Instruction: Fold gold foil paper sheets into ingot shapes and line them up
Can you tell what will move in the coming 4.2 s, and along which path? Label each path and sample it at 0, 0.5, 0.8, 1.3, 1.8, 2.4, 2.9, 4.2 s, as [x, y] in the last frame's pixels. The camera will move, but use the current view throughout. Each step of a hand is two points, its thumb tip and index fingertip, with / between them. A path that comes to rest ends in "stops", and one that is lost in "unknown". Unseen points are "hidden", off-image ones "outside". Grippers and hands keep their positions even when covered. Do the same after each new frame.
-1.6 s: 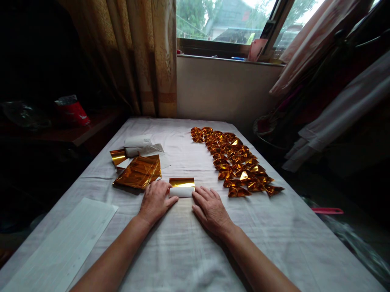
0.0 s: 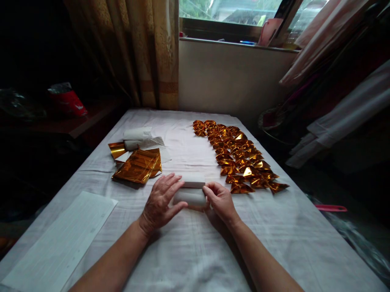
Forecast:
gold foil paper sheet with white back: [190, 194] [190, 192] [187, 191] stops
left hand: [184, 202]/[183, 183] [185, 207]/[189, 192] [185, 205]/[188, 194] [183, 203]/[185, 198] [177, 191]/[181, 179] [177, 194]/[183, 186] [178, 194]/[184, 191] [178, 194]/[181, 191]
right hand: [203, 186]/[204, 192] [205, 189]/[200, 182] [204, 200]/[196, 193] [198, 198]/[194, 197] [195, 190]/[194, 192] [194, 186]/[195, 189] [193, 185]/[196, 189] [194, 184]/[196, 184]

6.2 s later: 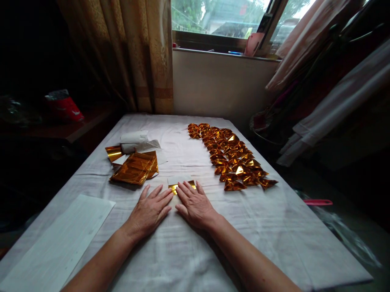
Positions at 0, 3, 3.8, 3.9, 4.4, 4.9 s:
gold foil paper sheet with white back: [180, 187] [176, 175] [178, 173] [178, 174] [180, 178] [179, 180]
left hand: [170, 207]/[174, 195] [247, 262]/[246, 267] [177, 197]/[177, 183] [177, 197]/[176, 183] [172, 195]/[176, 184] [174, 189]/[175, 185]
right hand: [176, 205]/[175, 188] [177, 183]/[179, 179] [175, 193]/[172, 179] [177, 192]/[175, 178] [185, 184]/[188, 171] [182, 186]/[179, 180]

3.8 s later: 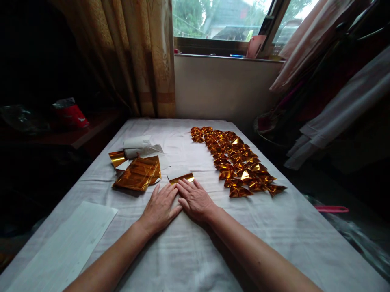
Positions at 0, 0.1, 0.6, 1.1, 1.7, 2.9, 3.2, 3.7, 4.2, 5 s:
gold foil paper sheet with white back: [181, 178] [181, 179] [184, 183] [182, 186] [181, 185] [178, 187] [179, 187] [181, 184] [187, 185] [185, 185]
left hand: [181, 204]/[180, 189] [180, 204]/[179, 189] [176, 202]/[180, 191] [178, 195]/[178, 191] [174, 190]/[174, 191] [173, 187]/[172, 189] [171, 187]/[172, 189] [179, 191]/[181, 189] [182, 196]/[184, 188] [181, 196]/[184, 188]
right hand: [178, 200]/[175, 185] [180, 198]/[178, 183] [189, 191]/[191, 177] [186, 192]/[182, 186] [183, 189]/[183, 192] [180, 188]/[182, 189] [184, 190]/[184, 190] [185, 187]/[183, 190] [199, 187]/[191, 182] [198, 190]/[187, 184]

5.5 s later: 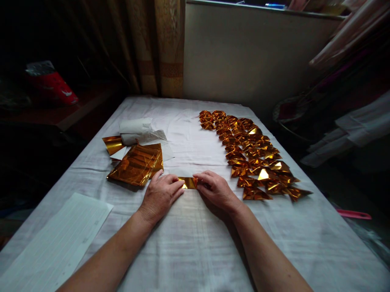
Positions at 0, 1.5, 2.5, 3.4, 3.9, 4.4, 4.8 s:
left hand: [183, 189]/[184, 184] [181, 190]/[184, 185] [182, 197]/[188, 187] [183, 196]/[188, 188] [182, 192]/[187, 186] [176, 187]/[177, 185] [179, 188]/[178, 183]
right hand: [199, 185]/[191, 179] [194, 186]/[192, 185] [188, 181]/[192, 181] [195, 177]/[195, 178] [186, 194]/[185, 185] stops

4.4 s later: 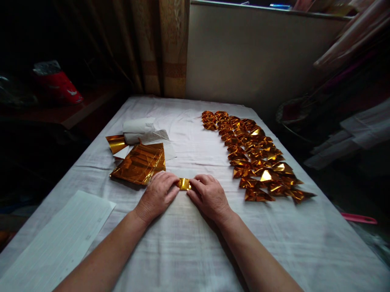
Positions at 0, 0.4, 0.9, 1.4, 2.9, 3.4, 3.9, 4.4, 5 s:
left hand: [178, 187]/[179, 184] [181, 188]/[180, 183] [178, 186]/[177, 187] [177, 183]/[177, 178] [179, 188]/[180, 180] [182, 204]/[182, 187] [172, 202]/[176, 190] [171, 203]/[174, 193] [187, 188]/[184, 182]
right hand: [189, 191]/[188, 184] [189, 191]/[188, 182] [192, 183]/[192, 186] [188, 176]/[194, 180] [194, 197]/[193, 179] [193, 197]/[193, 179] [193, 197]/[193, 180] [195, 197]/[197, 181] [201, 195]/[200, 185]

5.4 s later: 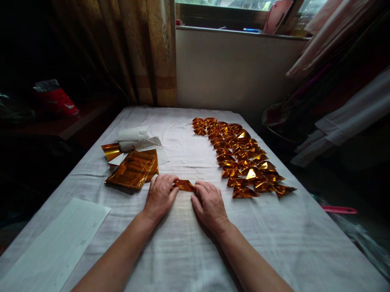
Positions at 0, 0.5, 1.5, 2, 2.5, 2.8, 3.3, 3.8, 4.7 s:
left hand: [175, 186]/[178, 182] [184, 200]/[189, 189] [182, 197]/[185, 196] [182, 198]/[183, 197] [183, 198]/[184, 197] [182, 197]/[184, 197] [184, 196]/[183, 197] [183, 197]/[183, 197] [180, 196]/[182, 197]
right hand: [195, 195]/[192, 188] [193, 194]/[191, 197] [194, 195]/[190, 196] [191, 200]/[188, 199] [189, 192]/[191, 194] [189, 191]/[191, 194] [187, 191]/[191, 193] [191, 190]/[191, 189] [201, 183]/[192, 175]

